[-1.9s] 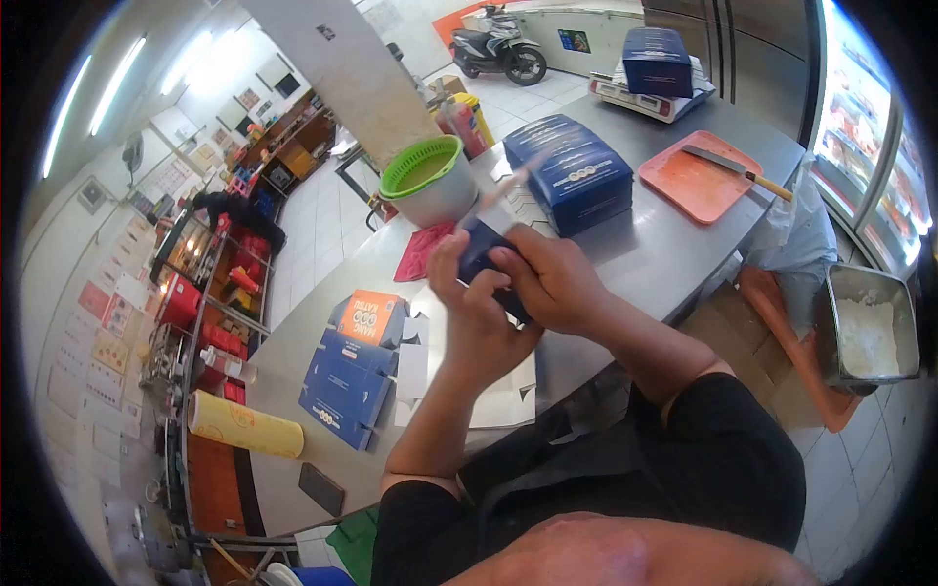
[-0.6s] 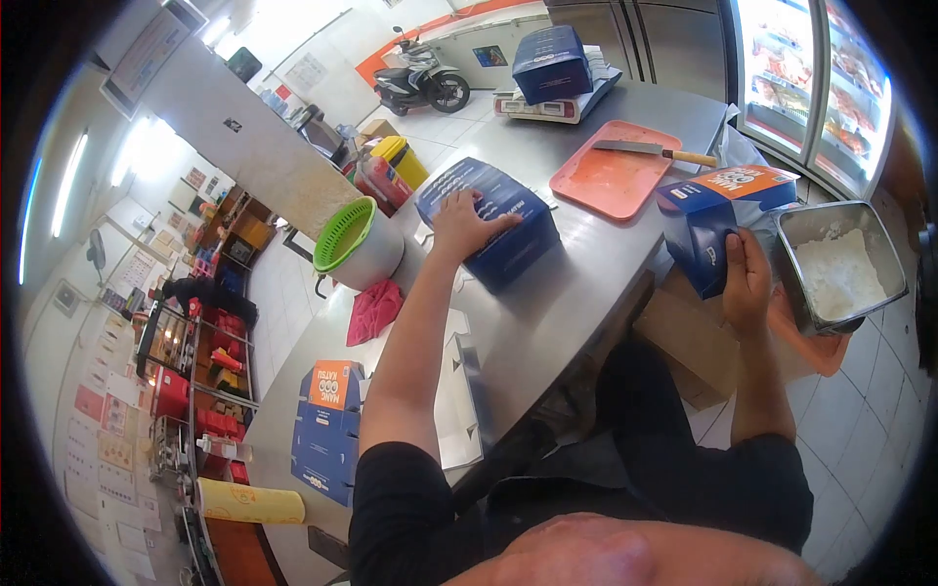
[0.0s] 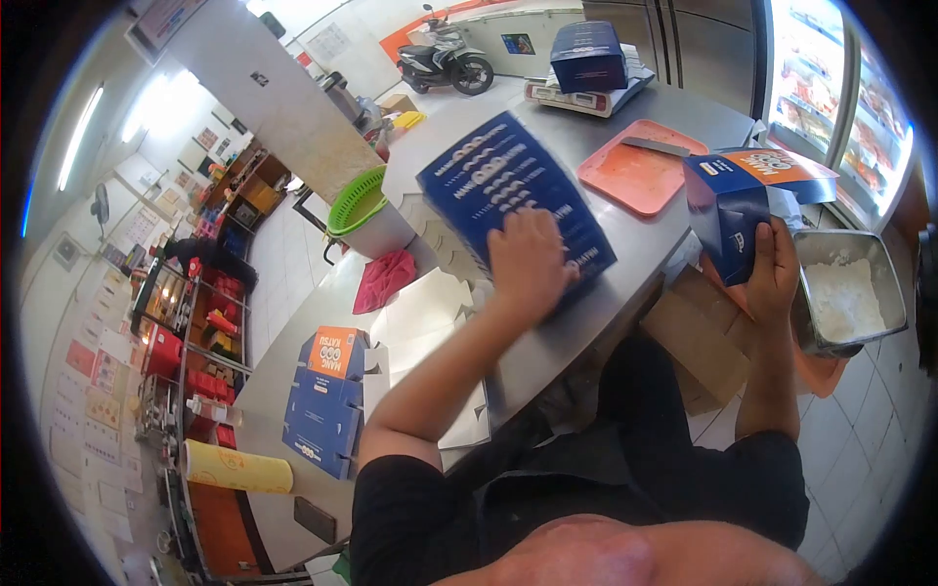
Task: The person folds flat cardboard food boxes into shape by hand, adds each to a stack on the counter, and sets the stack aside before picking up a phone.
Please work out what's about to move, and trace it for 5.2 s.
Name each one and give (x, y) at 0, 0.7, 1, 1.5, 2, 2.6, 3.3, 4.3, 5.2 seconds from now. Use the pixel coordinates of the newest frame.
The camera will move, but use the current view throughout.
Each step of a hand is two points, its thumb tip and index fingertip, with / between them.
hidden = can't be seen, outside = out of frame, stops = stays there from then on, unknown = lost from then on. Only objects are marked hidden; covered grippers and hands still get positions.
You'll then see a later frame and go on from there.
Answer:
navy cardboard food box: (740, 205) (665, 127) (487, 160) (461, 190) (458, 178) (453, 192) (462, 181) (507, 158) (520, 147)
stack of nested navy food boxes: (510, 212) (586, 271) (504, 263) (584, 281) (565, 263) (560, 270) (554, 270) (558, 228) (559, 219)
left hand: (576, 275)/(543, 228) (568, 256)/(537, 259) (634, 274)/(606, 238) (556, 255)/(547, 229) (517, 240)/(512, 222) (517, 256)/(508, 244) (506, 256)/(478, 248) (517, 232)/(465, 178) (508, 166)/(454, 144)
right hand: (764, 225)/(749, 218) (736, 145)/(695, 65) (462, 171)/(460, 128) (488, 207)/(493, 176) (478, 187)/(486, 164) (474, 213)/(471, 186) (498, 236)/(490, 212) (553, 121)/(528, 97) (600, 91)/(557, 92)

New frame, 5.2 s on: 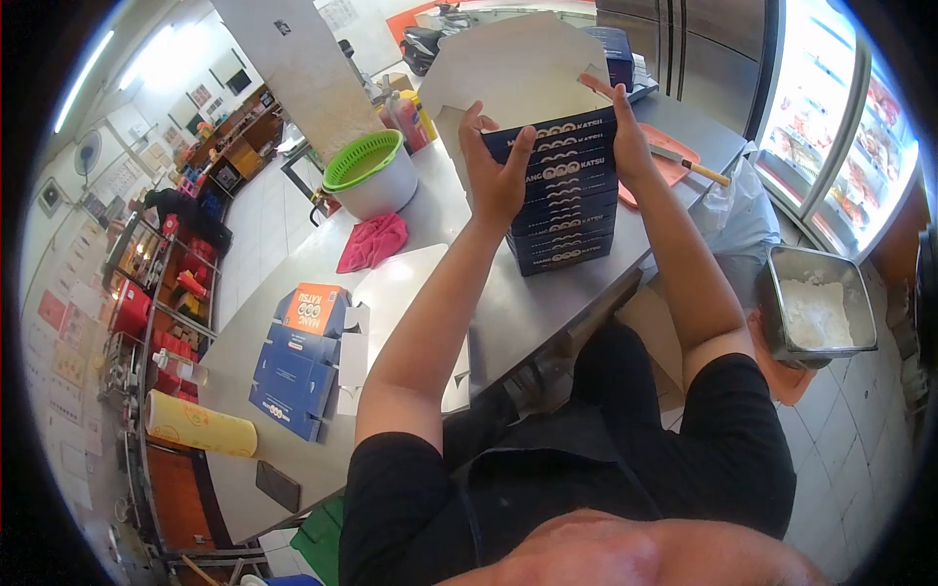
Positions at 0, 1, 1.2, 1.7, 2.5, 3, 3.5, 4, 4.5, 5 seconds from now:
stack of nested navy food boxes: (557, 198) (557, 174) stops
navy cardboard food box: (393, 311) (402, 324) (392, 338) (387, 337) (346, 324) (343, 324) (336, 322) (339, 318) (336, 315) (244, 318)
flat box blank with white inside: hidden hidden hidden hidden hidden hidden hidden hidden (445, 306) (418, 326)
left hand: (532, 132)/(482, 107) (470, 396)/(446, 351) (451, 398)/(435, 377) (417, 393)/(409, 397) (379, 341)/(399, 352) (390, 321)/(395, 326) (384, 316)/(398, 327) (400, 324)/(399, 330) (366, 335)/(379, 330) (249, 349)/(234, 306)
right hand: (620, 84)/(580, 79) (529, 172)/(522, 150) (461, 266)/(449, 259) (481, 284)/(479, 280) (398, 376)/(405, 332) (401, 372)/(404, 333) (396, 331)/(404, 333) (401, 311)/(409, 330) (425, 315)/(428, 326) (382, 334)/(358, 277)

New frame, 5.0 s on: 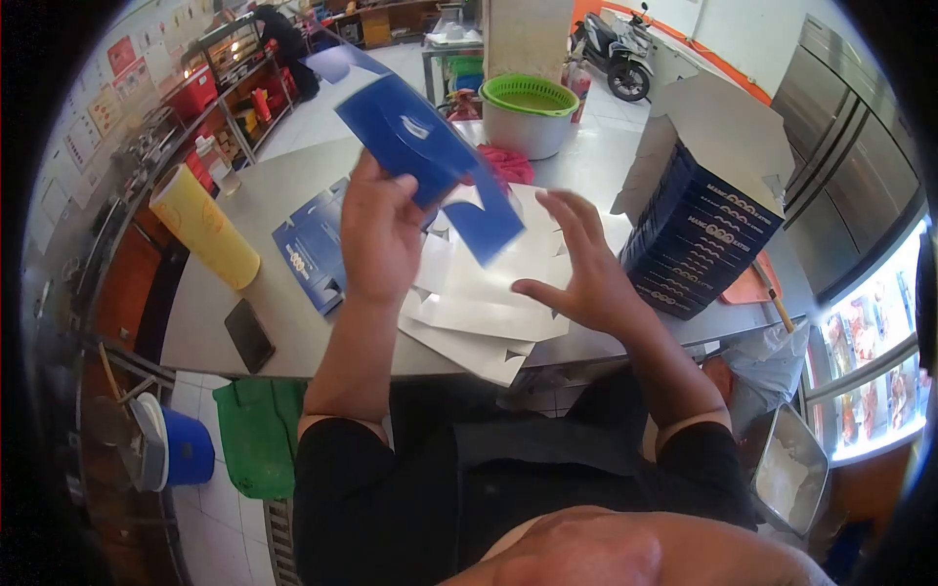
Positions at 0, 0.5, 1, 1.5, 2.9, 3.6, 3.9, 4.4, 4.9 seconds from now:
navy cardboard food box: (415, 144) (453, 145) (471, 109) (479, 97) (497, 96) (529, 96) (519, 96) (471, 62) (471, 63)
left hand: (397, 179)/(408, 124) (392, 110)/(403, 85) (450, 115)/(448, 80) (483, 102)/(448, 72) (483, 128)/(473, 77) (498, 125)/(515, 115) (498, 128)/(521, 118) (388, 67)/(409, 50) (490, 136)/(397, 33)
right hand: (526, 261)/(543, 196) (529, 208)/(552, 131) (541, 202)/(526, 136) (540, 165)/(530, 118) (581, 78)/(570, 81) (550, 96)/(548, 92) (544, 106)/(538, 96) (592, 90)/(540, 105) (574, 116)/(567, 66)

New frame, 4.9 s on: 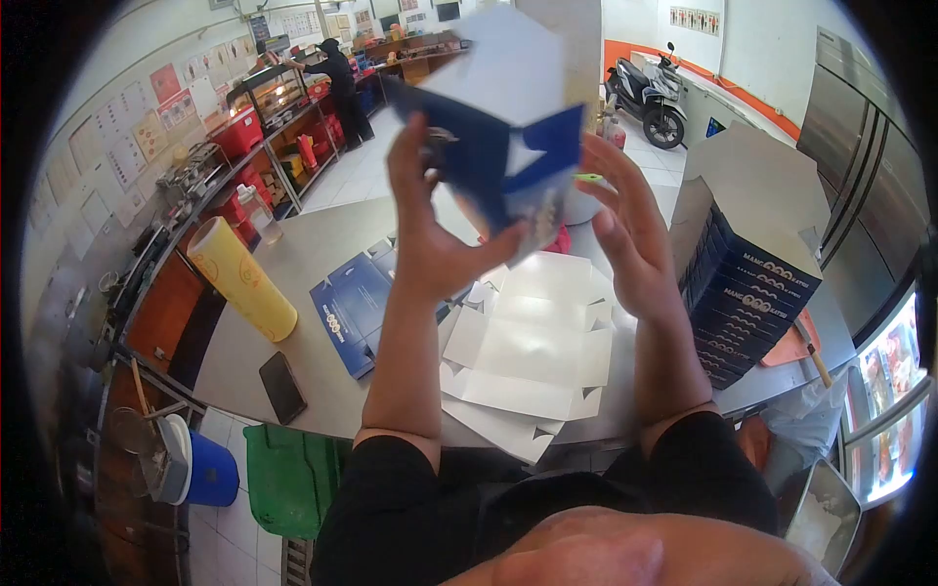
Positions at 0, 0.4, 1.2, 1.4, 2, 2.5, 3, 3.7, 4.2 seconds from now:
navy cardboard food box: (491, 146) (561, 210) (559, 201) (586, 239) (552, 199) (528, 182) (559, 171) (575, 268) (596, 226)
left hand: (515, 225)/(411, 116) (542, 296)/(553, 165) (533, 286)/(547, 156) (546, 322)/(586, 190) (556, 268)/(561, 201) (543, 229)/(534, 186) (546, 234)/(559, 192) (563, 335)/(592, 276) (556, 308)/(598, 265)
right hand: (598, 210)/(591, 146) (715, 221)/(639, 186) (739, 223)/(636, 136) (751, 244)/(614, 133) (588, 223)/(574, 165) (576, 210)/(574, 199) (572, 203)/(573, 199) (594, 241)/(618, 234) (673, 231)/(608, 241)

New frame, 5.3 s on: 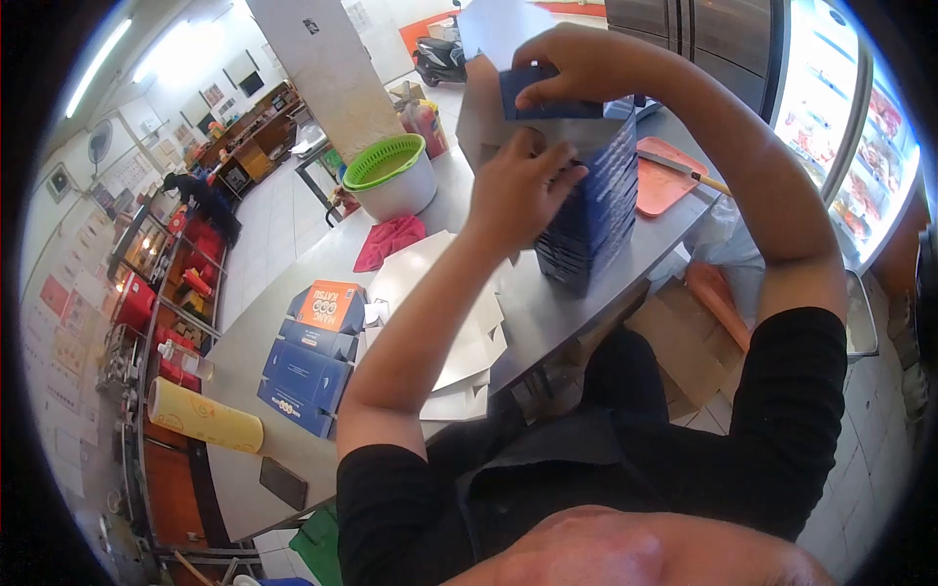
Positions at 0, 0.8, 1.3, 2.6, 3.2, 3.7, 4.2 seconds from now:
stack of nested navy food boxes: (589, 212) (586, 212) (573, 215) (568, 195) (554, 199) (476, 143) (387, 153)
navy cardboard food box: (542, 88) (504, 116) (499, 119) (546, 108) (542, 119) hidden hidden
left hand: (578, 177)/(565, 156) (570, 169)/(562, 159) (564, 166)/(551, 154) (512, 127)/(500, 127) (523, 217)/(477, 193) (451, 179)/(415, 157) (364, 193)/(321, 173)
right hand: (520, 101)/(519, 70) (525, 131)/(524, 114) (526, 134)/(517, 115) (592, 96)/(582, 90) (617, 192)/(609, 173) (542, 218)/(565, 124) (484, 201)/(502, 105)

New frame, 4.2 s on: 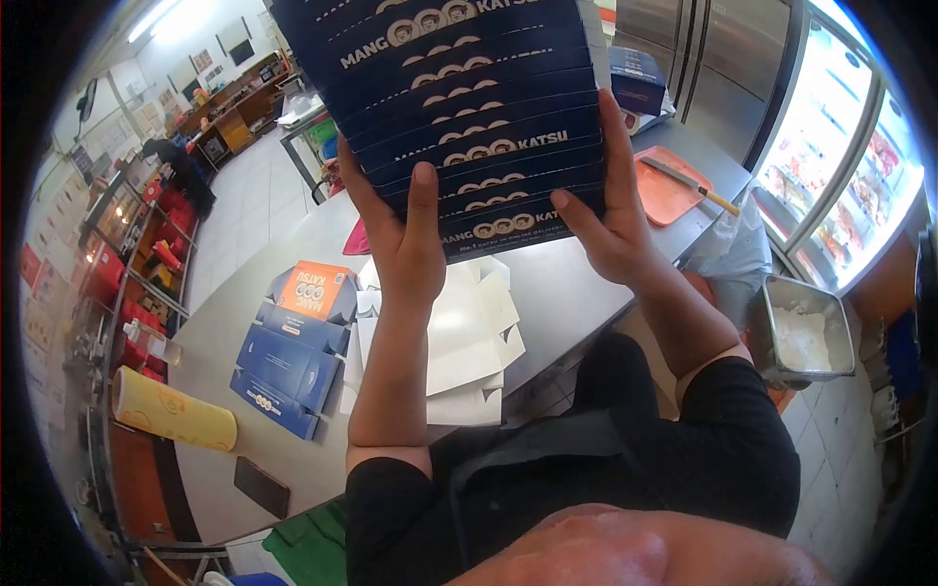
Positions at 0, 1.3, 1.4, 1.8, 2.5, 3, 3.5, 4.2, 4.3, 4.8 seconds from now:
stack of nested navy food boxes: (462, 117) (425, 85) (425, 87) (435, 85) (464, 74) (484, 73) (508, 83) (532, 88) (538, 92) (554, 100)
left hand: (419, 161)/(351, 132) (396, 171)/(327, 135) (399, 173)/(328, 136) (413, 175)/(338, 132) (443, 181)/(345, 134) (462, 187)/(349, 136) (473, 197)/(363, 140) (489, 203)/(391, 144) (493, 203)/(395, 144) (508, 209)/(415, 145)
right hand: (557, 193)/(597, 94) (601, 106)/(575, 73) (599, 103)/(571, 74) (611, 92)/(578, 77) (631, 67)/(589, 73) (652, 67)/(585, 65) (676, 57)/(588, 56) (713, 59)/(599, 52) (718, 58)/(601, 51) (744, 50)/(611, 44)

